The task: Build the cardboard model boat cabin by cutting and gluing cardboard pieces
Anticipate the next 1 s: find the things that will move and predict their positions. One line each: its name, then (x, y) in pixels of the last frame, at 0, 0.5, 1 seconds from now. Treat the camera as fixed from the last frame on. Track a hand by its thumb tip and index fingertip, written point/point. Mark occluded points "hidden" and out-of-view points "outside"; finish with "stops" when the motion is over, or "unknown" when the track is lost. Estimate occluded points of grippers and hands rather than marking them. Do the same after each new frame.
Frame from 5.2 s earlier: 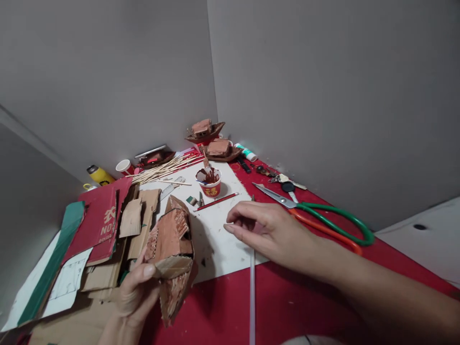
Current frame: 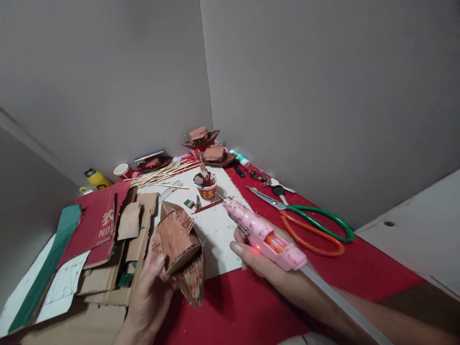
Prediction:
brown cardboard model boat with cabin: (180, 249) (164, 244) (165, 253)
pink hot glue gun: (264, 237) (233, 244) hidden
left hand: (161, 253)/(158, 229) (147, 241)/(144, 226) (153, 243)/(149, 226)
right hand: (233, 241)/(244, 246) (244, 253)/(246, 244) (182, 270)/(178, 271)

